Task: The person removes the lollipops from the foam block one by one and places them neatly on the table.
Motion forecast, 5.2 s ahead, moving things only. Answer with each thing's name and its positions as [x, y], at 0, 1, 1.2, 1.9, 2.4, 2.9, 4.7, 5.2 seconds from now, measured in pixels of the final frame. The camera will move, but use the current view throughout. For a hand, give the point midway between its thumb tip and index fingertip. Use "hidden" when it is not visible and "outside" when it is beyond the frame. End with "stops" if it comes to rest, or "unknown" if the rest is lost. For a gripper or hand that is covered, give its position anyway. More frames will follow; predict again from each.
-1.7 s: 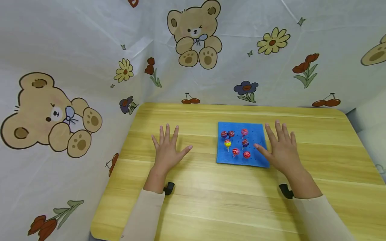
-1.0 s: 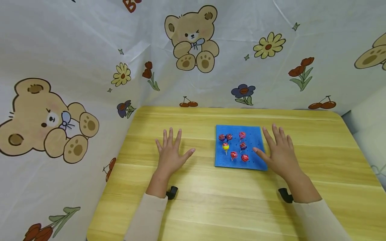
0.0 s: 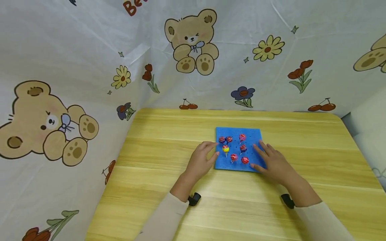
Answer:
yellow lollipop: [226, 149] [226, 150] [227, 150] [227, 151] [225, 149] [217, 147] [213, 152] [213, 152]
left hand: [221, 149] [230, 152] [231, 153] [231, 153] [230, 151] [221, 147] [217, 154] [215, 151]

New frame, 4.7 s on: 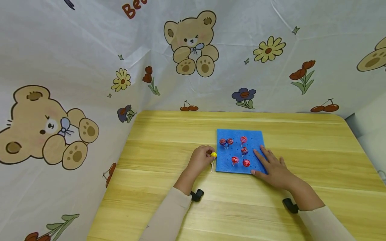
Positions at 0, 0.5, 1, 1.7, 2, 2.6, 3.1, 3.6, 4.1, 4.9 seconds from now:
pink lollipop: [235, 160] [235, 160] [235, 160] [235, 160] [235, 160] [235, 160] [234, 160] [234, 160] [233, 157] [224, 153]
left hand: [218, 156] [216, 153] [211, 149] [220, 153] [228, 157] [237, 159] [240, 161] [240, 161] [239, 159] [230, 154]

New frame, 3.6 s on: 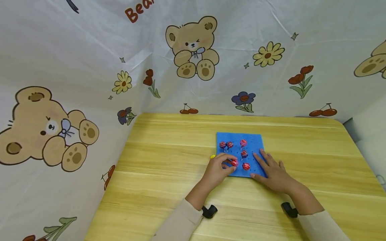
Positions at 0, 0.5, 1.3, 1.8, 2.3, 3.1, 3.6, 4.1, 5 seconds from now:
pink lollipop: [234, 163] [233, 160] [224, 156] [212, 152] [207, 154] [206, 158] stops
left hand: [240, 164] [239, 162] [230, 157] [217, 153] [212, 153] [211, 158] [210, 157] [208, 153] [220, 152]

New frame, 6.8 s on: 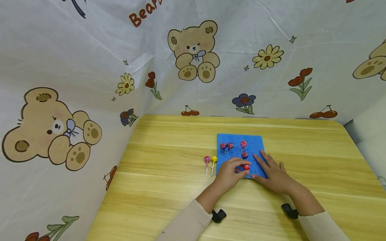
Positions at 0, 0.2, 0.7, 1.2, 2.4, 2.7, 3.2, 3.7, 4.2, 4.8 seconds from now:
red lollipop: [247, 167] [247, 167] [248, 166] [240, 163] [207, 154] [201, 155] [199, 158] stops
left hand: [254, 168] [254, 168] [255, 167] [247, 165] [212, 153] [206, 154] [204, 158] [205, 159] [205, 158] [202, 154]

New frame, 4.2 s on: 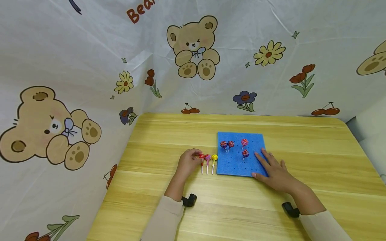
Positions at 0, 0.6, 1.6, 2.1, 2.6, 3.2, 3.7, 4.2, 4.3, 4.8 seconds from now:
left hand: [205, 157] [203, 153] [215, 152] [229, 157] [242, 158] [249, 155] [251, 154] stops

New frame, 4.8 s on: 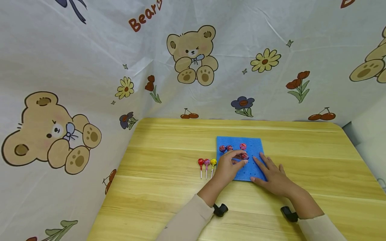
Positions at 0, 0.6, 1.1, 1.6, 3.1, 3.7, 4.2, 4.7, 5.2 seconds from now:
purple lollipop: [244, 156] [242, 156] [234, 155] [221, 154] [194, 161] stops
left hand: [251, 157] [248, 156] [240, 155] [227, 154] [199, 161] [200, 162] [200, 161] [199, 158] [198, 154]

